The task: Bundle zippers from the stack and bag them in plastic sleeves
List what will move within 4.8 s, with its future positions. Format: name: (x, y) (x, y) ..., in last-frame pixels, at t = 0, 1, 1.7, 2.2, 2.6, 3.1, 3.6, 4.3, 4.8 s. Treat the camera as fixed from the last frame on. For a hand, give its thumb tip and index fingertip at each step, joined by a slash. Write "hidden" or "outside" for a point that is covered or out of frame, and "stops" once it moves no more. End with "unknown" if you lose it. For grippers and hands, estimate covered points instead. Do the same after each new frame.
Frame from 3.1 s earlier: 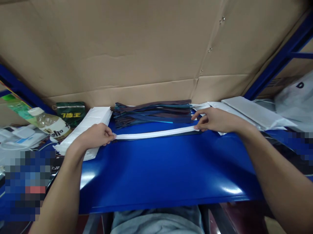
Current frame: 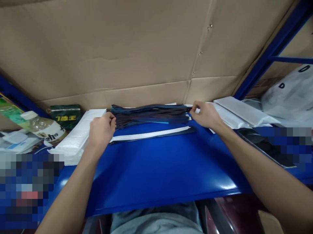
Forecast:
brown zipper: (152, 116) (154, 134) (153, 131) stops
brown zipper: hidden hidden hidden hidden (150, 107) (151, 106) (153, 106) (158, 113) (166, 119)
left hand: (116, 120)/(117, 118) (153, 136)/(152, 137) (112, 137)/(110, 141) (112, 123)/(109, 125) (116, 110)/(114, 108) (115, 108)/(114, 106) (122, 106)/(122, 105) (162, 137)/(160, 129) (150, 127)/(151, 128)
right hand: (193, 110)/(193, 112) (160, 135)/(159, 133) (198, 124)/(199, 123) (191, 118)/(198, 119) (188, 116)/(196, 117) (187, 117)/(193, 119) (179, 119)/(180, 119) (160, 134)/(159, 135) (167, 126)/(164, 128)

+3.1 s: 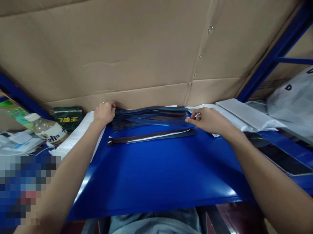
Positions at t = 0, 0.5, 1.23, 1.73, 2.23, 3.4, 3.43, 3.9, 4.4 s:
brown zipper: (151, 109) (152, 109) (157, 117) (165, 122) (150, 117) (154, 126) (154, 126) (153, 137) (149, 137)
left hand: (115, 110)/(115, 108) (122, 109)/(122, 107) (160, 141)/(159, 132) (149, 130)/(149, 131) (111, 119)/(108, 118) (117, 131)/(116, 134) (114, 132)/(113, 135) (113, 141)/(107, 147) (115, 114)/(114, 112)
right hand: (187, 121)/(193, 122) (179, 123)/(179, 123) (159, 138)/(158, 138) (166, 129)/(164, 131) (190, 117)/(189, 117) (197, 123)/(192, 120) (201, 122)/(196, 119) (196, 129)/(194, 125) (188, 121)/(193, 120)

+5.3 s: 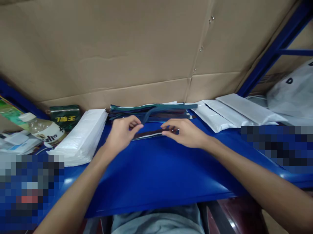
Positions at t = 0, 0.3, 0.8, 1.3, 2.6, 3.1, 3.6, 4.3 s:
blue-gray zipper: (156, 110) (166, 112) (170, 114) (150, 119) (153, 123) (151, 136) stops
green zipper: (144, 107) (144, 107) (144, 107) (144, 107) (144, 107) (144, 107) (148, 107) (160, 104)
left hand: (143, 125)/(141, 125) (158, 137)/(159, 139) (149, 132)/(151, 133) (115, 120)/(114, 115) (112, 133)/(108, 137) (113, 138)/(104, 143) (113, 109)/(109, 108) (133, 112)/(133, 111)
right hand: (165, 132)/(162, 128) (159, 139)/(159, 142) (171, 129)/(172, 130) (189, 115)/(190, 117) (205, 113)/(200, 110) (192, 124)/(196, 121) (183, 122)/(190, 121) (171, 125)/(171, 124)

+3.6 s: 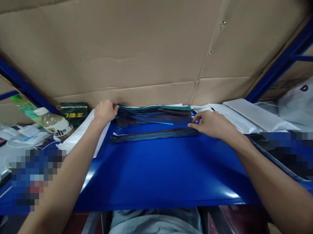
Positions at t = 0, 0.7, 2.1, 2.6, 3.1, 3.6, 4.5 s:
green zipper: (154, 107) (166, 106) (154, 118) (160, 129) (162, 127) (161, 131) (156, 133)
left hand: (119, 108)/(116, 107) (139, 111)/(138, 111) unknown
right hand: (188, 125)/(195, 124) (176, 127)/(176, 126) (198, 117)/(198, 119) (170, 134)/(167, 131) (182, 127)/(177, 122) (214, 125)/(207, 120) (164, 139)/(157, 134)

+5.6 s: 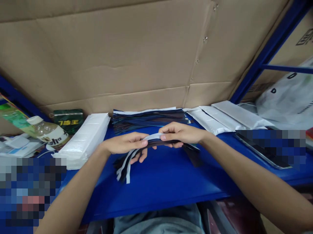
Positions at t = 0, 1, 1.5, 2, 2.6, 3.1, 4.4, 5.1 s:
bundle of zippers: (154, 140) (147, 132) (149, 127) (150, 126) (179, 144) (173, 145) (158, 139) (149, 140)
white plastic sleeve: (87, 135) (87, 135) (87, 135) (87, 139) (138, 131) (138, 141) (130, 144) (122, 146)
left hand: (150, 141)/(154, 151) (141, 115)/(148, 115) (110, 127)/(109, 126) (81, 148)/(83, 146) (154, 136)/(156, 135) (153, 159)/(153, 134) (148, 151)/(146, 134) (149, 152)/(147, 137)
right hand: (161, 140)/(166, 144) (145, 150)/(142, 141) (153, 140)/(158, 141) (154, 139)/(159, 140) (189, 156)/(196, 158) (184, 152)/(188, 151) (165, 143)/(161, 138) (146, 145)/(144, 148)

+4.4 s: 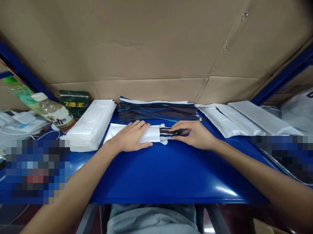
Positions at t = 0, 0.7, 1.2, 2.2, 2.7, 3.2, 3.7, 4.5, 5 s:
bundle of zippers: (165, 133) (154, 133) hidden hidden hidden hidden hidden hidden hidden
white plastic sleeve: (134, 134) (126, 135) (132, 134) (145, 134) (145, 129) hidden hidden (244, 116) (244, 116)
left hand: (152, 144)/(152, 126) (153, 145)/(152, 129) (144, 131)/(134, 122) (155, 139)/(148, 122) (160, 137)/(165, 136) (160, 133)/(165, 118) (161, 139)/(166, 130) (122, 105)/(125, 103) (120, 100)/(119, 102)
right hand: (172, 138)/(168, 133) (151, 137)/(148, 140) (159, 131)/(160, 130) (166, 135)/(161, 134) (171, 136)/(160, 132) unknown

